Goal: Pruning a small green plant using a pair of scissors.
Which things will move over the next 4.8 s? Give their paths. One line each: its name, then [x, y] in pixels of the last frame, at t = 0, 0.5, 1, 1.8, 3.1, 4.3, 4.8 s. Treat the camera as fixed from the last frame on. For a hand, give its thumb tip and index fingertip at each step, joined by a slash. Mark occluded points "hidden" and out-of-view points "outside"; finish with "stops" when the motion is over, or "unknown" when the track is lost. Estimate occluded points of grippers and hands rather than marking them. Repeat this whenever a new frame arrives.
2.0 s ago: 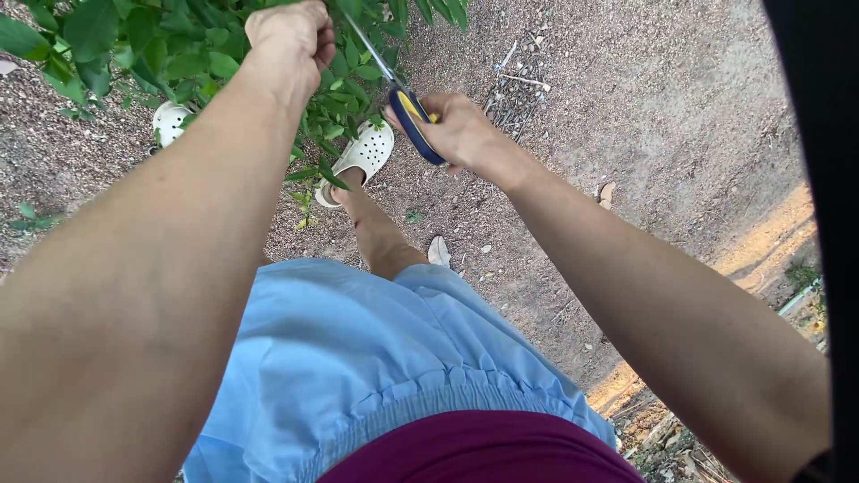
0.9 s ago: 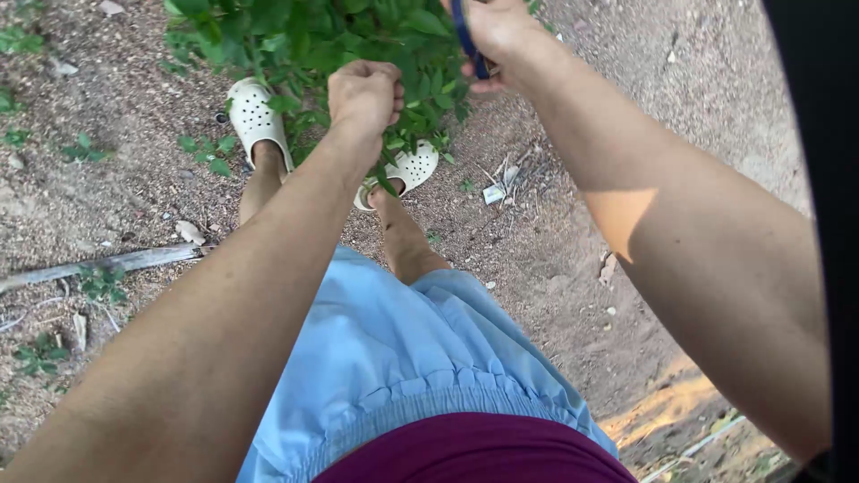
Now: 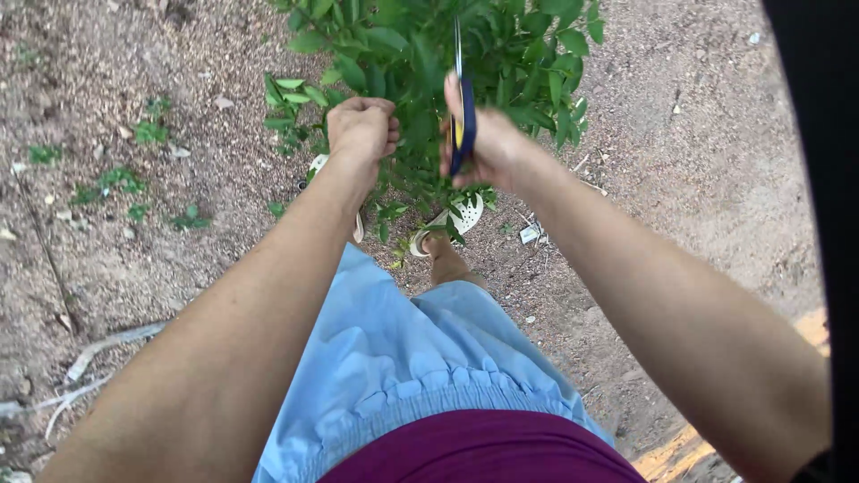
blue and yellow scissors: [462, 89] [404, 23] [414, 40] [531, 193] [482, 178] [534, 127] [441, 21]
left hand: [386, 106]/[394, 106] [337, 89]/[346, 89] [360, 87]/[367, 92] [448, 159]/[452, 160] [423, 185]/[428, 187] [425, 133]/[429, 133] outside
right hand: [450, 74]/[443, 132] outside/[391, 81] outside/[377, 77] [546, 181]/[489, 229] [515, 139]/[459, 205] [584, 90]/[487, 147] [439, 6]/[396, 83]

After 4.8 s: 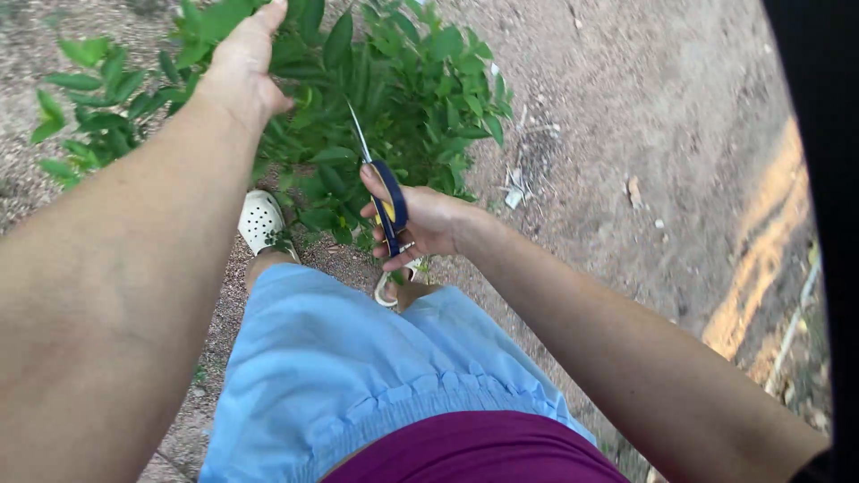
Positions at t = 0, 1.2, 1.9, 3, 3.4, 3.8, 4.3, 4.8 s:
blue and yellow scissors: [374, 172] [356, 176] [337, 160] [349, 187] [343, 188] [375, 164] outside outside
left hand: [283, 0]/[286, 14] [305, 122]/[306, 129] [323, 97]/[268, 109] [297, 139]/[288, 128] [297, 133]/[287, 117] [329, 85]/[338, 89] outside outside
right hand: [370, 173]/[366, 220] [346, 170]/[344, 229] [314, 158]/[347, 210] [324, 182]/[359, 231] [320, 187]/[351, 238] [348, 178]/[375, 215] outside/[511, 0] outside

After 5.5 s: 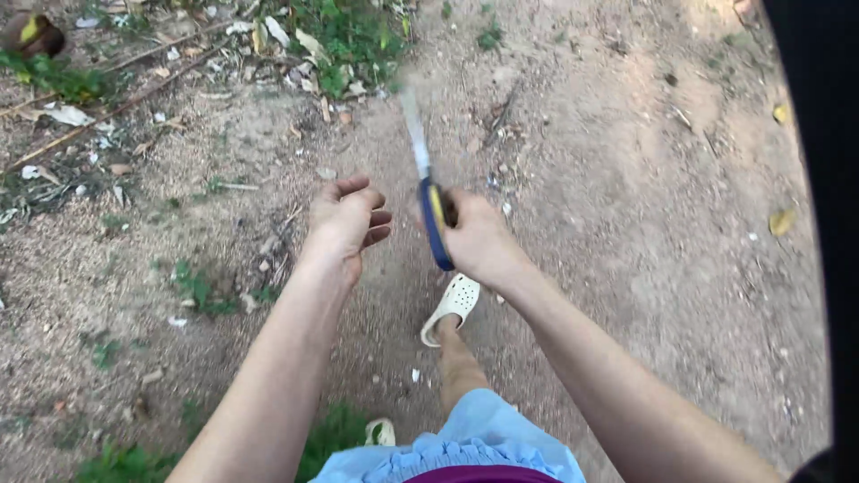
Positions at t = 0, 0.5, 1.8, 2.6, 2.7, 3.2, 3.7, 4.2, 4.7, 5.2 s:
blue and yellow scissors: [425, 182] outside outside outside outside outside outside outside outside outside
left hand: [376, 191]/[365, 178] [465, 38]/[465, 34] outside outside outside outside outside outside outside outside
right hand: [419, 193]/[434, 224] outside outside outside outside outside outside outside outside outside

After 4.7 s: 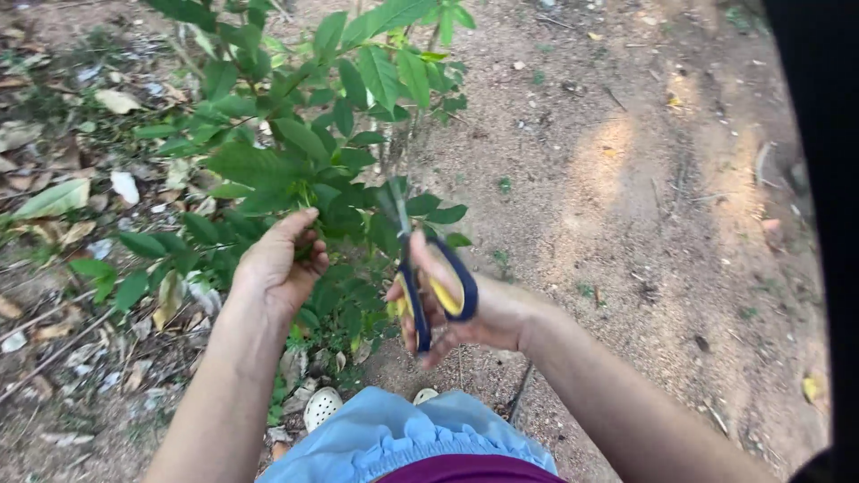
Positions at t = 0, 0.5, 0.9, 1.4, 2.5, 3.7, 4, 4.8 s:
blue and yellow scissors: [412, 255] [398, 233] [381, 259] [404, 224] [403, 234] [418, 218] [375, 227] [363, 233]
left hand: [310, 212]/[303, 222] [315, 226]/[310, 228] [342, 216]/[339, 218] [318, 216]/[316, 223] [323, 211]/[319, 219] [325, 225]/[327, 212] [332, 221]/[336, 213] [338, 227]/[342, 218]
right hand: [432, 224]/[399, 288] [400, 206]/[380, 259] [390, 228]/[363, 308] [423, 184]/[386, 249] [392, 214]/[378, 249] [390, 217]/[401, 241] [359, 247]/[391, 251] [354, 257]/[391, 268]

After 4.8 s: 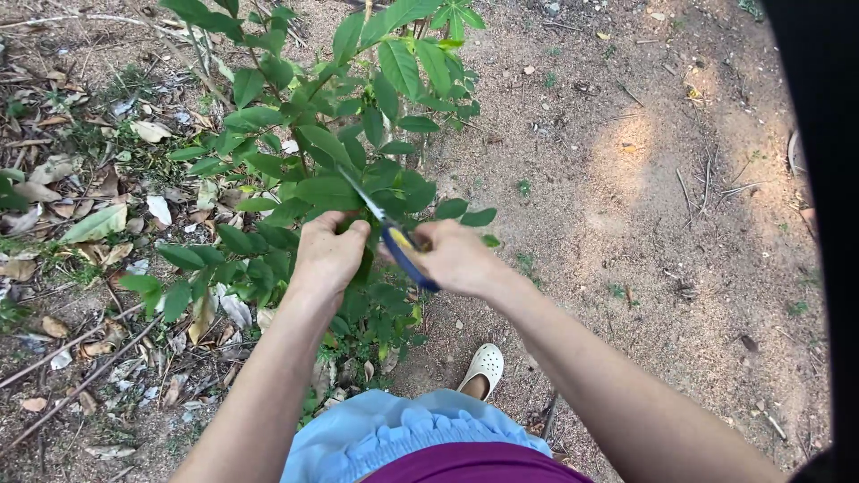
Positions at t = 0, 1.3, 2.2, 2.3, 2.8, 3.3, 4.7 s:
blue and yellow scissors: [388, 228] [430, 221] [423, 262] [407, 270] [427, 245] [445, 229] [412, 258]
left hand: [363, 224]/[367, 217] [353, 222]/[357, 231] [361, 227]/[365, 246] [364, 235]/[371, 251] [361, 234]/[362, 251] [365, 240]/[365, 259] [363, 220]/[368, 248]
right hand: [381, 250]/[417, 264] [411, 244]/[450, 261] [417, 293]/[435, 281] [398, 301]/[430, 293] [426, 275]/[446, 268] [437, 258]/[451, 251] [399, 286]/[436, 272]

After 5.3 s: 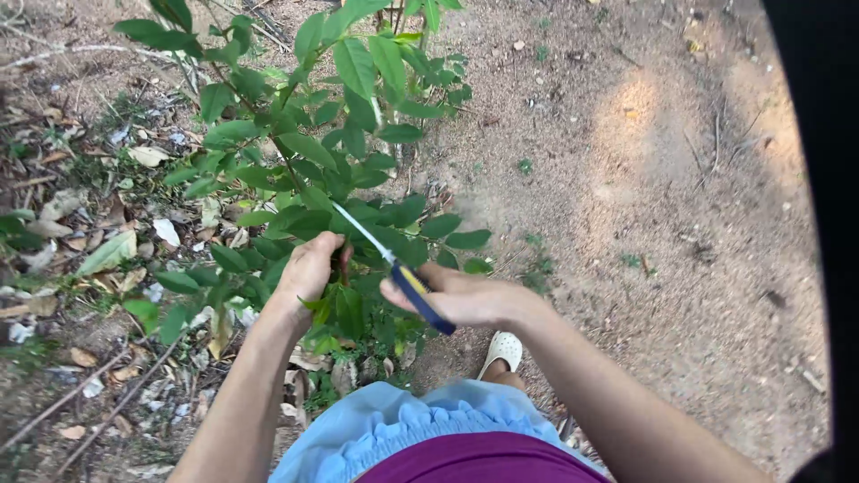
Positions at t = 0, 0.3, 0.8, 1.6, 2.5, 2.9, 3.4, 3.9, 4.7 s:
blue and yellow scissors: [395, 266] [453, 213] [462, 219] [460, 200] [417, 244] [425, 261] [441, 247] [470, 220] [411, 264]
left hand: [336, 237]/[345, 264] [346, 236]/[354, 257] [376, 223]/[379, 244] [340, 216]/[352, 236] [350, 229]/[361, 240] [373, 234]/[388, 245] [369, 231]/[351, 209] [365, 228]/[359, 225] [365, 208]/[365, 214]
right hand: [386, 290]/[414, 282] [441, 226]/[448, 246] [456, 216]/[450, 250] [459, 198]/[443, 241] [414, 259]/[431, 293] [422, 288]/[424, 301] [438, 259]/[435, 285] [465, 216]/[455, 261] [408, 279]/[418, 307]

